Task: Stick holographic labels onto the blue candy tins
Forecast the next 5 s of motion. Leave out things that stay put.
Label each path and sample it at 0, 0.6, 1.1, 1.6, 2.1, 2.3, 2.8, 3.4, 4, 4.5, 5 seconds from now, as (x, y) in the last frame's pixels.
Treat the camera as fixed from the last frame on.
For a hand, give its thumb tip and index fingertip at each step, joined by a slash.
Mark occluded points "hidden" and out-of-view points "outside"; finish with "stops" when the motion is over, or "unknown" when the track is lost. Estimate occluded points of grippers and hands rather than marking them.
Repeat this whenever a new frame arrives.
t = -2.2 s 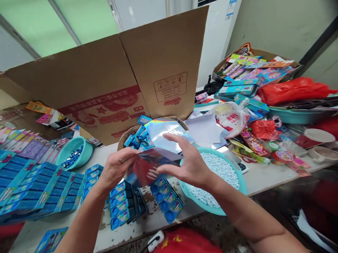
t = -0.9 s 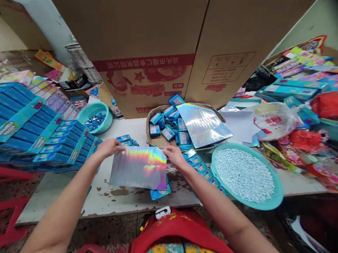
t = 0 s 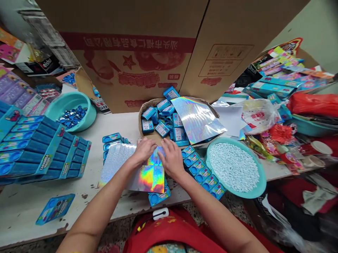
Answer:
holographic label sheet: (133, 169) (130, 163) (131, 161) (131, 161) (131, 161) (131, 161) (133, 166) (131, 167) (133, 165) stops
small holographic label: hidden (161, 166) (212, 186) (225, 205) (218, 196) (222, 196) hidden hidden hidden hidden hidden
small holographic label: hidden hidden hidden hidden hidden hidden hidden (156, 162) (212, 187) (211, 186) hidden
left hand: (156, 145)/(155, 150) (157, 146)/(156, 148) (214, 192)/(210, 199) (221, 205)/(218, 205) (210, 196)/(206, 194) (211, 206)/(207, 203) (150, 147)/(148, 146) (150, 147)/(148, 148) (214, 192)/(212, 197) (210, 187)/(203, 187) (160, 159)/(160, 156)
right hand: (161, 152)/(162, 141) (164, 165)/(164, 166) (217, 184)/(214, 183) (226, 195)/(225, 195) (224, 190)/(225, 186) (230, 189)/(229, 181) (159, 156)/(160, 147) (160, 163)/(159, 163) (217, 182)/(215, 183) (217, 180)/(218, 177) (194, 164)/(194, 155)

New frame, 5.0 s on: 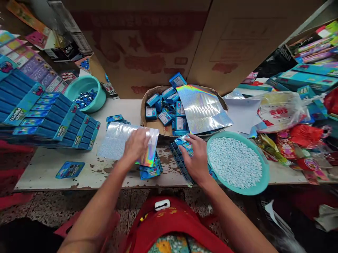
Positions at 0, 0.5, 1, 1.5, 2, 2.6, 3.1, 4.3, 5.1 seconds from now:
pack of blue candy tins: (187, 157) (186, 158) (186, 158) (193, 156) (194, 160) (184, 154) (184, 154) (191, 160) (180, 159)
small holographic label: hidden hidden (177, 148) (194, 164) hidden hidden hidden hidden hidden
small holographic label: hidden hidden hidden hidden hidden hidden (147, 136) (189, 156) hidden
left hand: (152, 140)/(153, 138) (144, 129)/(143, 131) (176, 153)/(178, 151) (191, 166)/(189, 163) (188, 170)/(185, 167) (140, 126)/(140, 130) (141, 126)/(142, 125) (181, 161)/(180, 158) (134, 127)/(135, 129)
right hand: (182, 147)/(184, 139) (144, 140)/(143, 134) (180, 148)/(180, 148) (201, 160)/(200, 161) (206, 156)/(206, 154) (142, 136)/(142, 127) (151, 133)/(152, 135) (198, 149)/(199, 144) (135, 140)/(134, 137)

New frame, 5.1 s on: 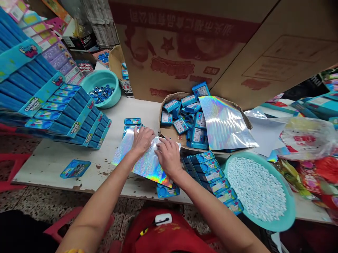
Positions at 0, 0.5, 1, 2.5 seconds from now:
pack of blue candy tins: (214, 181) (214, 181) (223, 181) (219, 181)
small holographic label: hidden (206, 161) (210, 166) hidden
left hand: (155, 134)/(154, 136) (206, 167)/(202, 173) (205, 169)/(204, 165) (174, 142)/(172, 136)
right hand: (158, 150)/(157, 146) (212, 161)/(211, 160) (219, 164)/(217, 163) (193, 147)/(194, 148)

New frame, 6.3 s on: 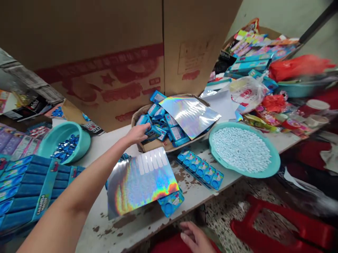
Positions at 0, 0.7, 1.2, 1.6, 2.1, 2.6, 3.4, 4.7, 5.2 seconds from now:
holographic label sheet: (142, 182) (145, 178) (154, 178) (147, 181) (150, 181) stops
small holographic label: hidden hidden hidden hidden (156, 178) (222, 186) (224, 183) hidden hidden
small holographic label: hidden hidden hidden hidden hidden hidden hidden (208, 181) (223, 183)
left hand: (145, 137)/(148, 132) (142, 162)/(141, 157) (134, 164)/(135, 164) (128, 164)/(130, 167) (158, 174)/(154, 165) (219, 191)/(217, 189) (220, 193)/(217, 190) (208, 185)/(208, 185) (226, 187)/(223, 186)
right hand: (184, 236)/(181, 229) (207, 179)/(198, 173) (152, 153)/(152, 151) (139, 172)/(134, 166) (164, 167)/(166, 168) (222, 180)/(222, 181) (225, 174)/(220, 169) (209, 175)/(210, 177) (225, 177)/(224, 179)

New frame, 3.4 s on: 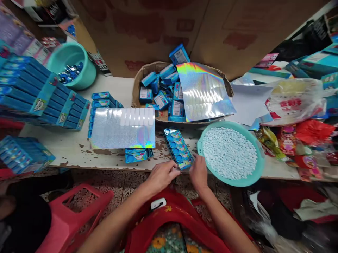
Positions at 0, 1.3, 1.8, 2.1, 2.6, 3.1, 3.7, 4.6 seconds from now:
holographic label sheet: (124, 128) (124, 128) (124, 128) (124, 128) (124, 128) (129, 137) (127, 136) (130, 134)
small holographic label: hidden (165, 153) (184, 165) (179, 156) hidden hidden hidden hidden
small holographic label: hidden hidden hidden hidden hidden hidden (116, 126) (178, 157)
left hand: (175, 169)/(175, 166) (163, 156)/(164, 156) (183, 168)/(183, 166) (176, 159)/(175, 157) (176, 161)/(175, 159) (110, 117)/(111, 117) (110, 117)/(107, 111) (179, 162)/(180, 159)
right hand: (193, 161)/(192, 155) (168, 148)/(169, 150) (187, 161)/(187, 162) (185, 155)/(184, 156) (189, 153)/(187, 152) (122, 119)/(123, 110) (121, 123)/(120, 125) (183, 154)/(184, 155)

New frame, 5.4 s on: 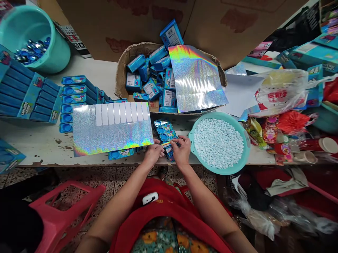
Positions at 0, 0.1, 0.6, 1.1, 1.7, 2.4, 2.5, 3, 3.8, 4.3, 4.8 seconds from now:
holographic label sheet: (112, 127) (112, 127) (112, 127) (120, 131) (115, 126) stops
pack of blue candy tins: (123, 153) (123, 153) (123, 153) (123, 153) (123, 153) (123, 153) (123, 153) (123, 153) (123, 153) (124, 152) (107, 156)
small holographic label: hidden hidden hidden hidden (116, 125) (170, 149) (168, 149) (163, 137) hidden hidden hidden
left hand: (164, 145)/(161, 144) (163, 145)/(161, 143) (121, 137)/(125, 134) (80, 107)/(83, 111) (112, 133)/(111, 120) (162, 159)/(163, 147) (164, 160)/(165, 143) (159, 139)/(159, 142) (165, 157)/(166, 155) (114, 149)/(119, 147) (59, 151)/(64, 152)
right hand: (173, 141)/(172, 141) (173, 140)/(173, 140) (161, 125)/(164, 118) (86, 119)/(82, 110) (125, 128)/(126, 130) (176, 147)/(177, 148) (174, 148)/(176, 149) (170, 135)/(170, 135) (181, 132)/(183, 127) unknown

